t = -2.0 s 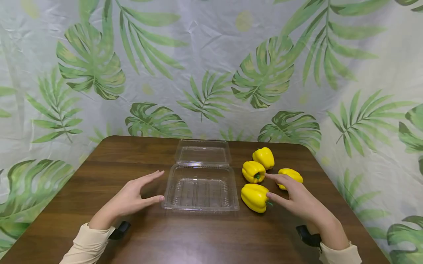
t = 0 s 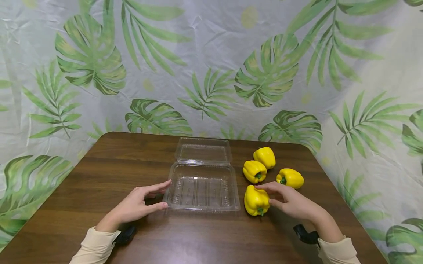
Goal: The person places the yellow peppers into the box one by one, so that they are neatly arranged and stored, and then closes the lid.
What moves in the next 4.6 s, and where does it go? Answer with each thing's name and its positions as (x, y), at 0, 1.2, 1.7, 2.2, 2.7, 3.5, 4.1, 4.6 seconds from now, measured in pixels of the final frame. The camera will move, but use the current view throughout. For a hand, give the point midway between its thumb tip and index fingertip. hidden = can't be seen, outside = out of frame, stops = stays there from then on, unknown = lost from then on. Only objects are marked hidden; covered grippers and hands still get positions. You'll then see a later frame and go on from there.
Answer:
yellow bell pepper: (256, 201) (254, 206) (253, 206) (253, 206) (255, 200) (246, 179) (235, 169) (226, 165)
right hand: (263, 193) (260, 198) (256, 200) (255, 200) (259, 194) (249, 176) (238, 166) (229, 162)

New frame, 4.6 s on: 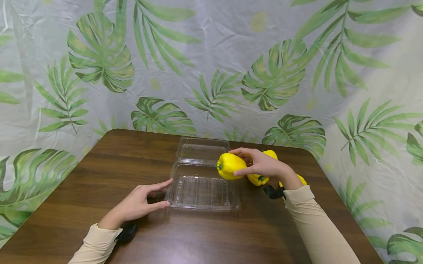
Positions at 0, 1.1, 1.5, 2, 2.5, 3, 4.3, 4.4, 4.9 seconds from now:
yellow bell pepper: (231, 166) (212, 167) (206, 169) (200, 173) (197, 176) (196, 177) (192, 179) stops
right hand: (234, 163) (213, 163) (207, 166) (201, 170) (198, 172) (196, 173) (193, 176) stops

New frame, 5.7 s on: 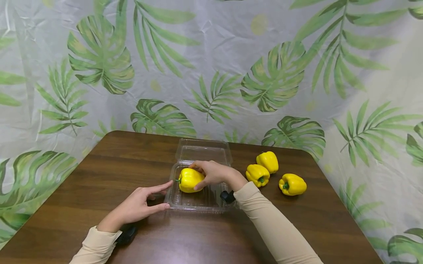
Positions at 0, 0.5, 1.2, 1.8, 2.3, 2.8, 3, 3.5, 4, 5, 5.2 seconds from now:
yellow bell pepper: (293, 185) (293, 185) (293, 185) (293, 185) (293, 185) (293, 184) (292, 184) (290, 186) (288, 187) (286, 183) (284, 181)
right hand: (194, 177) (197, 175) (233, 168) (271, 168) (287, 171) (293, 175) (293, 176) (290, 179) (287, 183) (286, 180) (285, 178)

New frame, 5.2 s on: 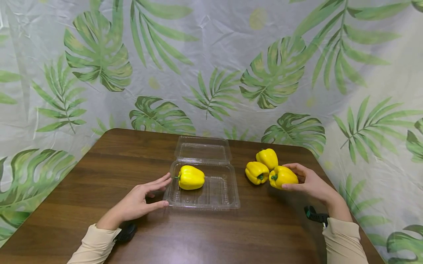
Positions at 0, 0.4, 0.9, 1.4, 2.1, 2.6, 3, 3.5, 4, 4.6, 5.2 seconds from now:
yellow bell pepper: (284, 178) (278, 173) (268, 169) (257, 164) (244, 164) (237, 164) (232, 164) (228, 166) (223, 167) (220, 169) (215, 171)
right hand: (285, 175) (279, 171) (268, 167) (258, 163) (245, 162) (237, 162) (232, 162) (227, 164) (223, 166) (218, 167) (213, 170)

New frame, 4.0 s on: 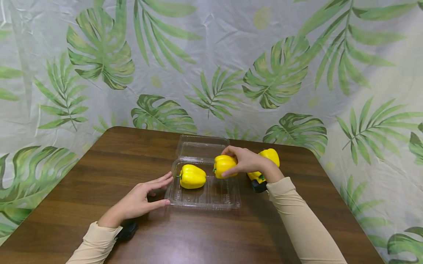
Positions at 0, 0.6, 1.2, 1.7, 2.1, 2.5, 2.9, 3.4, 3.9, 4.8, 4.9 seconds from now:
yellow bell pepper: (225, 166) (222, 168) (217, 171) (216, 173) (216, 176) stops
right hand: (225, 165) (220, 166) (215, 169) (213, 172) (213, 174) (213, 176) (215, 175) (215, 174) (216, 171) (246, 159) (248, 160)

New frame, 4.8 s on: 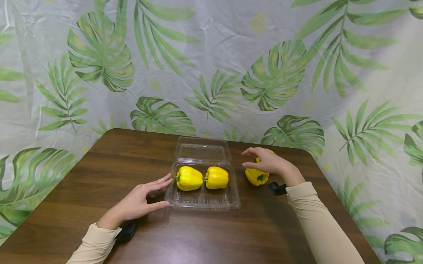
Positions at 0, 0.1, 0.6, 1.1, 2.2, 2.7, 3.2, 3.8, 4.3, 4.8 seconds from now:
yellow bell pepper: (257, 175) (257, 175) (256, 174) (257, 175) (256, 182) stops
right hand: (245, 160) (247, 161) (250, 166) (251, 168) (259, 176) (262, 174) (257, 177) stops

